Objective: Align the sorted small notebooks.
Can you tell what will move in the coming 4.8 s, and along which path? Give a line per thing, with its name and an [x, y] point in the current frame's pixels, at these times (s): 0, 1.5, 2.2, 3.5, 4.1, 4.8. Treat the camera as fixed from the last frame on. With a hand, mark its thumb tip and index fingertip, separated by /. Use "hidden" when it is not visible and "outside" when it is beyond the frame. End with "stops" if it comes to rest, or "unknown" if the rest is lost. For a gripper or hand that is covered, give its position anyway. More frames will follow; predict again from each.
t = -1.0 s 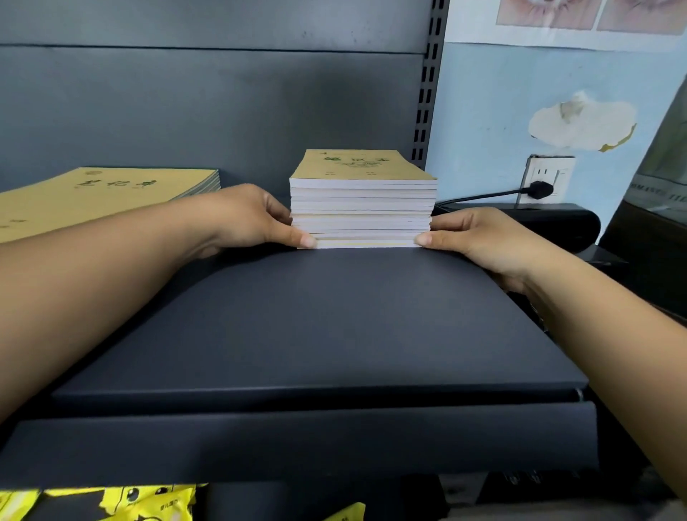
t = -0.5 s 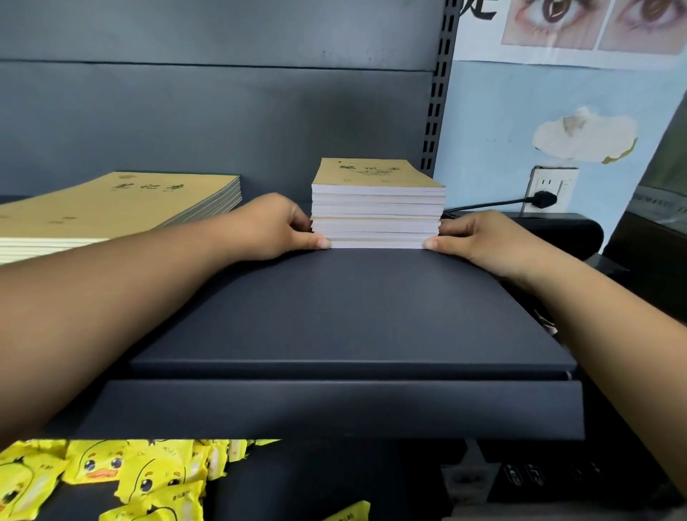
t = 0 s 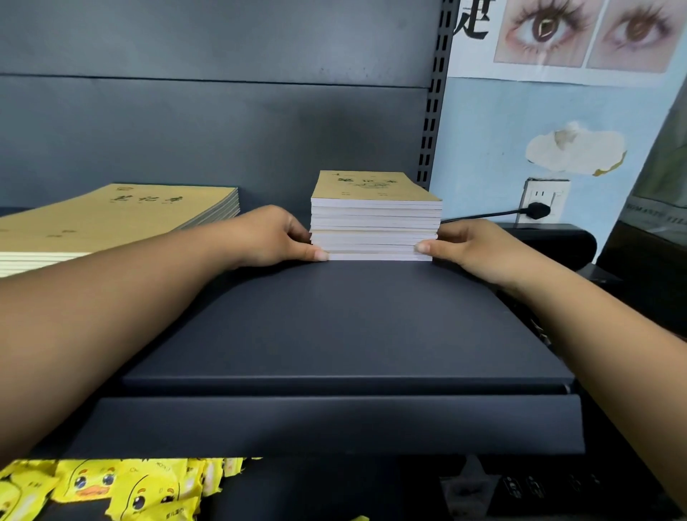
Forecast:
left hand: [333, 255]/[323, 262] [314, 174]/[345, 183] [324, 185]/[350, 192] [341, 181]/[350, 190] [322, 157]/[366, 199] [312, 171]/[344, 240]
right hand: [412, 242]/[403, 237] [431, 173]/[396, 199] [420, 173]/[389, 194] [397, 161]/[386, 176] [426, 147]/[391, 182] [421, 185]/[390, 192]

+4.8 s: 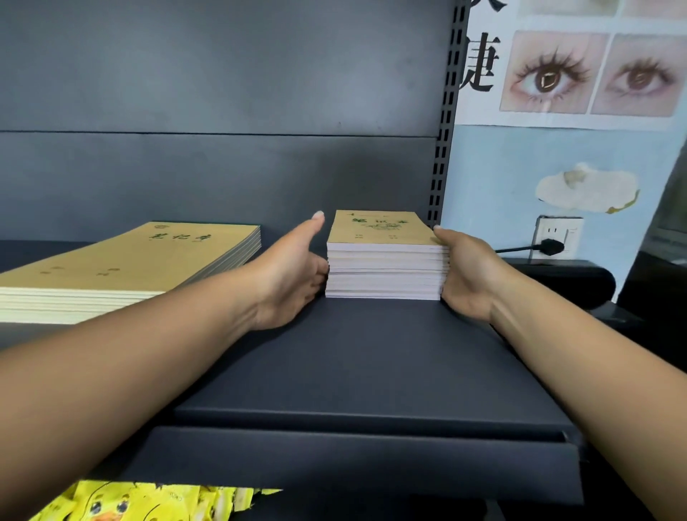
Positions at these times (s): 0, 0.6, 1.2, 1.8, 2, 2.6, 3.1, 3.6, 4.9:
left hand: [327, 219]/[356, 278] [365, 292]/[359, 307] [327, 213]/[354, 247] [372, 246]/[363, 250] [361, 265]/[360, 240] [351, 294]/[347, 267] [347, 294]/[322, 307] [338, 293]/[340, 300] [362, 246]/[363, 241]
right hand: [429, 229]/[399, 234] [424, 281]/[406, 282] [435, 211]/[402, 227] [409, 222]/[387, 237] [405, 261]/[396, 245] [407, 297]/[399, 263] [422, 295]/[409, 275] [429, 296]/[413, 281] [399, 254]/[411, 236]

